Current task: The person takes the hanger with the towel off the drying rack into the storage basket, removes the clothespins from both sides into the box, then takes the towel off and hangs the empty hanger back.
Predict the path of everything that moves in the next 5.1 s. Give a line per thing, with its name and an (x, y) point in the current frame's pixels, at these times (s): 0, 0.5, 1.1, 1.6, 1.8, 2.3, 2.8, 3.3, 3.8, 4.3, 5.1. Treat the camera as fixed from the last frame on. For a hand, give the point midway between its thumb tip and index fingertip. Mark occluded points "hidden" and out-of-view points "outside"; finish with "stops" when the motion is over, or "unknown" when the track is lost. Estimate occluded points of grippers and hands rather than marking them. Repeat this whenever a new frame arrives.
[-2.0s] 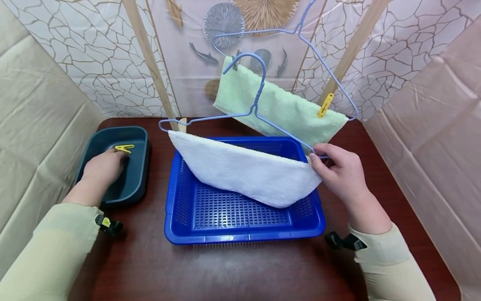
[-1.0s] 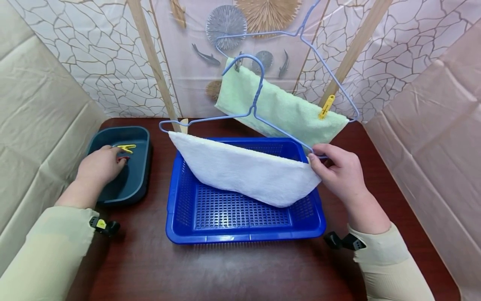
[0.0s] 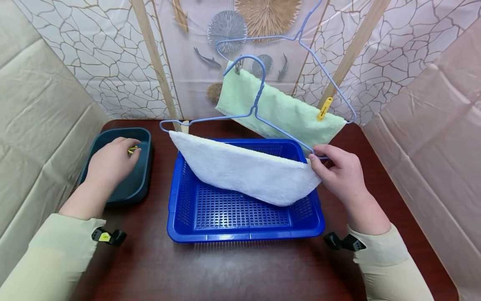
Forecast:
white towel: (247, 172) (247, 171) (247, 171) (248, 171) (248, 170) (248, 169) (249, 168) (251, 167) (252, 167) (251, 165) (252, 163)
blue wire hanger: (255, 114) (255, 113) (256, 112) (259, 111) (260, 110) (259, 111) (261, 111) (263, 110) stops
left hand: (146, 147) (161, 146) (176, 141) (180, 140) (181, 140) (180, 137) (183, 138) (188, 140) (191, 141) (194, 144) (198, 151)

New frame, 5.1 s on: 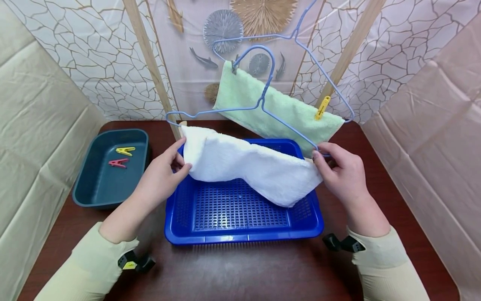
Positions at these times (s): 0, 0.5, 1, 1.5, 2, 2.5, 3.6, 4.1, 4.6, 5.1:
white towel: (249, 163) (251, 162) (250, 160) (249, 159) (249, 159) (249, 158) (246, 156) stops
blue wire hanger: (261, 106) (261, 105) (264, 104) (263, 103) (262, 104) (264, 101) (268, 97) (270, 96) (272, 92) (268, 94)
left hand: (194, 152) (198, 157) (202, 161) (202, 165) (202, 169) (202, 172) (199, 172) (199, 173) (198, 173) (198, 169)

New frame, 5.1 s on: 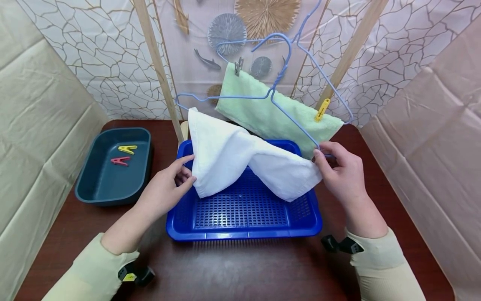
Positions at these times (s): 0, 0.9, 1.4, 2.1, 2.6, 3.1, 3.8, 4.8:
left hand: (201, 167) (191, 130) (192, 129) (196, 134) (197, 137) (198, 141) (201, 145) (201, 156)

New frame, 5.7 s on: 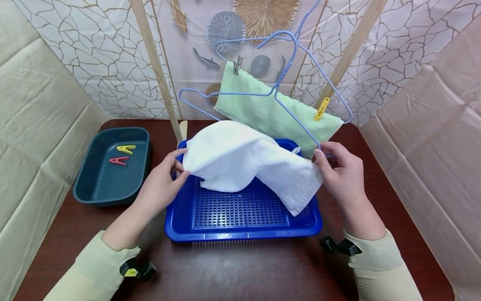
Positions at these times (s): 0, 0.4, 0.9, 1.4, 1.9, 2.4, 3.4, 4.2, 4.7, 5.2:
white towel: (249, 157) (249, 157) (256, 161) (254, 164) stops
blue wire hanger: (274, 94) (272, 95) (267, 95) (260, 98) (254, 101) (253, 103) (256, 102) (266, 96) (270, 95) (271, 94)
left hand: (194, 161) (192, 160) (189, 155) (200, 148) (209, 144) (214, 144) (206, 155) (203, 161) (202, 164) (202, 167)
right hand: (320, 149) (319, 151) (316, 151) (313, 152) (310, 155) (309, 155) (310, 153) (314, 150) stops

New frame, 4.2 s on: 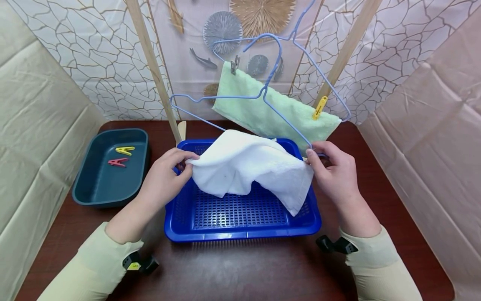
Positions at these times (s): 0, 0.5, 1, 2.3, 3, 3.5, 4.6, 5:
white towel: (252, 166) (252, 166) (252, 166) (248, 194) stops
blue wire hanger: (263, 95) (267, 94) (268, 93) (272, 93) (266, 89) (261, 67) (229, 19) (226, 27)
left hand: (201, 161) (200, 164) (200, 167) (206, 172) (191, 156) (176, 132) (167, 85) (168, 86)
right hand: (312, 149) (314, 149) (314, 148) (316, 148) (314, 143) (315, 126) (289, 79) (283, 84)

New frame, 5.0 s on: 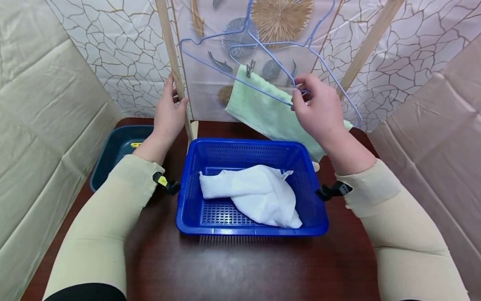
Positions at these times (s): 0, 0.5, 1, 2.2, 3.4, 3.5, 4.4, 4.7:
blue wire hanger: (247, 33) (242, 35) (239, 46) (238, 47) stops
right hand: (298, 88) (292, 90) (289, 95) (290, 98) (298, 104) (299, 105) (315, 106) (325, 104)

